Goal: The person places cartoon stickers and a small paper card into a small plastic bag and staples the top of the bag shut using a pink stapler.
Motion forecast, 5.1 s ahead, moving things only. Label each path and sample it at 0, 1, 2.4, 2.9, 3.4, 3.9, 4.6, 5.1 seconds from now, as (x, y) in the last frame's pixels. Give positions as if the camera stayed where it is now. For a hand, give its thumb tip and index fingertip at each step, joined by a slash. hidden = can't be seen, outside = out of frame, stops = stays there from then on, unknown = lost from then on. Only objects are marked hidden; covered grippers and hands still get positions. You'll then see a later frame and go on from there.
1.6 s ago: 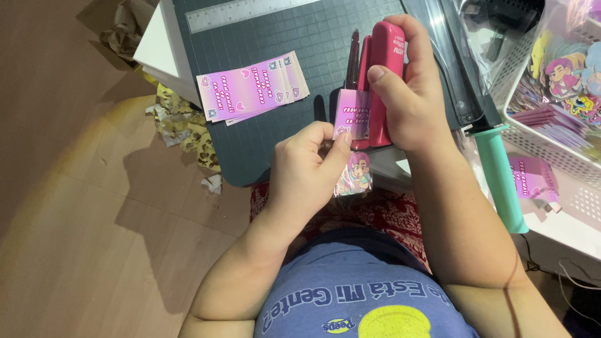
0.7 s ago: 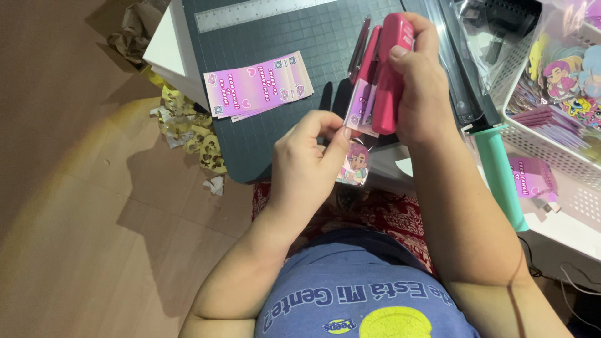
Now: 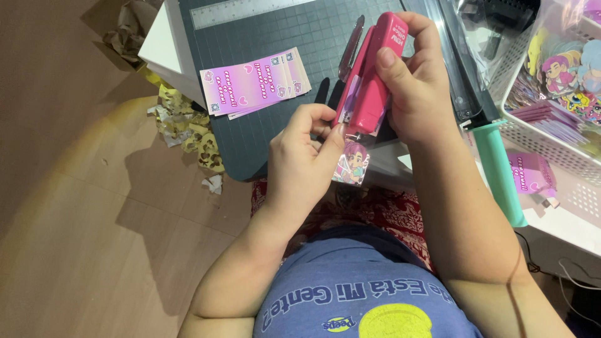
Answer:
pink stapler: (376, 73) (372, 79) (356, 74) stops
sticker bag with pink header card: (354, 141) (359, 132) (396, 167) (457, 183) (499, 207) outside (562, 109) (544, 110)
left hand: (340, 129)/(334, 120) (369, 128)/(347, 129) (389, 170)/(400, 159) (467, 182)/(461, 182) (499, 197)/(484, 201) (447, 167)/(449, 156) (463, 183)/(460, 174) (420, 143)/(424, 135)
right hand: (383, 52)/(393, 25) (381, 66)/(393, 29) (420, 162)/(409, 158) (464, 195)/(466, 181) (540, 209)/(523, 206) outside (596, 117)/(587, 108) outside

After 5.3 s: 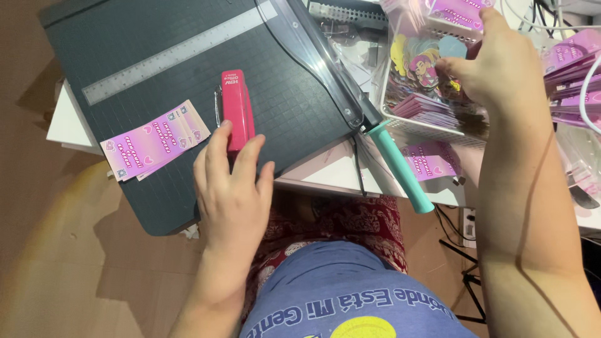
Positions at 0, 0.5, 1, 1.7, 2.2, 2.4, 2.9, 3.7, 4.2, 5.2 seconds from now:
pink stapler: (237, 109) (238, 77) (233, 75) stops
clear bag with yellow-backed sticker: hidden (454, 93) (360, 177) (334, 182) (336, 187) (340, 184) (339, 185) (346, 193) (344, 188) (334, 173)
left hand: (263, 160)/(260, 140) (245, 118)/(255, 99) (356, 201)/(350, 167) (310, 186)/(296, 167) (306, 187)/(307, 159) (311, 195)/(308, 155) (314, 198)/(311, 156) (312, 192)/(317, 161) (301, 191)/(311, 156) (301, 192)/(299, 174)
right hand: (439, 66)/(478, 20) (474, 91)/(492, 45) (372, 185)/(390, 139) (398, 200)/(381, 195) (367, 225)/(349, 183) (367, 227)/(354, 178) (366, 227)/(349, 179) (374, 230)/(348, 199) (371, 232)/(351, 196) (378, 172)/(408, 129)

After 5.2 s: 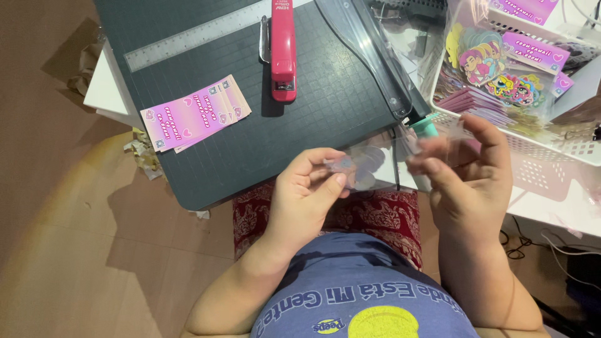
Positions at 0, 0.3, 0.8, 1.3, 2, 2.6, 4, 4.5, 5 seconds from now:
clear bag with yellow-backed sticker: (376, 161) (328, 126) (320, 122) stops
pink printed paper card: hidden hidden hidden hidden (244, 124) (229, 146) (381, 194) (386, 199) (388, 200)
stack of pink printed cards: (195, 114) (195, 114) (195, 114) (216, 127) (251, 122) (231, 121) stops
left hand: (343, 177)/(343, 159) (298, 147)/(311, 153) (232, 139)/(211, 103) (251, 146)/(225, 121) (256, 149)/(240, 125) (213, 152)/(211, 151) (373, 197)/(369, 178) (379, 198)/(376, 181) (372, 195)/(375, 188)
right hand: (427, 164)/(465, 122) (422, 165)/(442, 135) (391, 182)/(396, 156) (387, 184)/(390, 163) (391, 189)/(388, 174) (386, 192)/(386, 176) (378, 200)/(391, 168) (388, 196)/(397, 170) (388, 197)/(400, 172)

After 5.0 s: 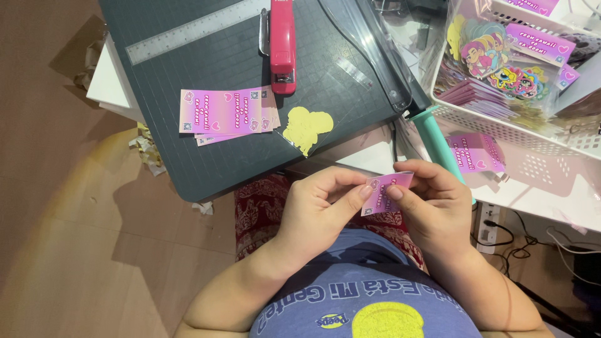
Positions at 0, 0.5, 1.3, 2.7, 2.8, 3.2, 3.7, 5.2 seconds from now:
pink printed paper card: (386, 192) (380, 200) (376, 208) (385, 203) (385, 203) (385, 203) (380, 197) (358, 207)
left hand: (370, 187)/(372, 180) (362, 188)/(365, 182) (359, 188)/(354, 170) (373, 196)/(375, 188) (376, 196)/(376, 188) (371, 191)/(375, 188) (361, 182)/(365, 183) (353, 188)/(354, 197)
right hand: (386, 191)/(399, 165) (401, 184)/(400, 180) (380, 222)/(375, 210) (391, 193)/(389, 187) (391, 194)/(389, 189) (393, 194)/(391, 190) (406, 188)/(397, 188) (366, 202)/(368, 209)

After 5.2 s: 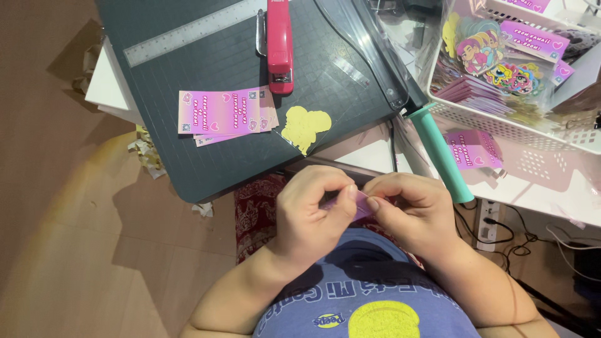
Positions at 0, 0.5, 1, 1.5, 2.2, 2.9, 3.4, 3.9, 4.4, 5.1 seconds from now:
pink printed paper card: (357, 204) (362, 223) (381, 197) (379, 198) (376, 200) (364, 214) (369, 216) (292, 178) (344, 183) (347, 191)
left hand: (352, 184)/(353, 193) (360, 184)/(360, 186) (368, 193)/(370, 185) (363, 192)/(361, 195) (359, 191)/(357, 192) (359, 189)/(358, 194) (367, 196)/(366, 204) (261, 155)/(267, 158) (314, 173)/(313, 147) (342, 201)/(340, 170)
right hand: (365, 199)/(368, 205) (371, 231)/(362, 211) (384, 200)/(383, 191) (395, 187)/(392, 182) (392, 187)/(391, 184) (365, 202)/(361, 195) (366, 205)/(373, 212) (388, 193)/(385, 191) (356, 191)/(366, 153) (367, 199)/(381, 158)

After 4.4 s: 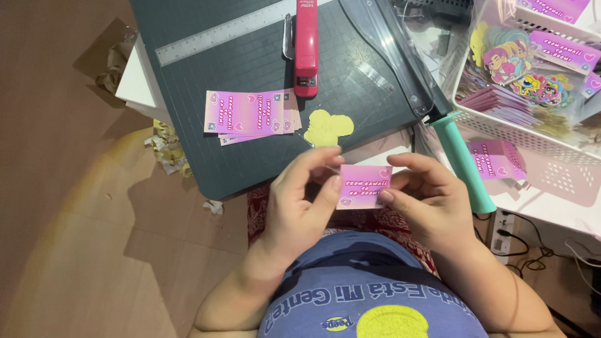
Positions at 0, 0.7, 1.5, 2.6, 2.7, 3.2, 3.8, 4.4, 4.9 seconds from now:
clear bag with yellow-backed sticker: (339, 115) (339, 115) (339, 115) (411, 121) (416, 125) (380, 168) (403, 180) (403, 186) (371, 161)
pink printed paper card: (363, 187) (365, 195) (341, 179) (329, 122) (326, 108) stops
left hand: (337, 176)/(337, 149) (363, 204)/(362, 174) (333, 176)/(337, 163) (317, 119)/(302, 95) (314, 111)/(287, 67) (357, 141)/(359, 137) (391, 186)/(394, 184) (392, 191)/(396, 184) (343, 172)/(347, 165)
right hand: (375, 195)/(387, 158) (385, 204)/(400, 163) (368, 210)/(378, 168) (409, 146)/(433, 121) (420, 150)/(442, 124) (389, 197)/(407, 149) (404, 193)/(404, 176) (417, 172)/(423, 177) (485, 45)/(479, 46)

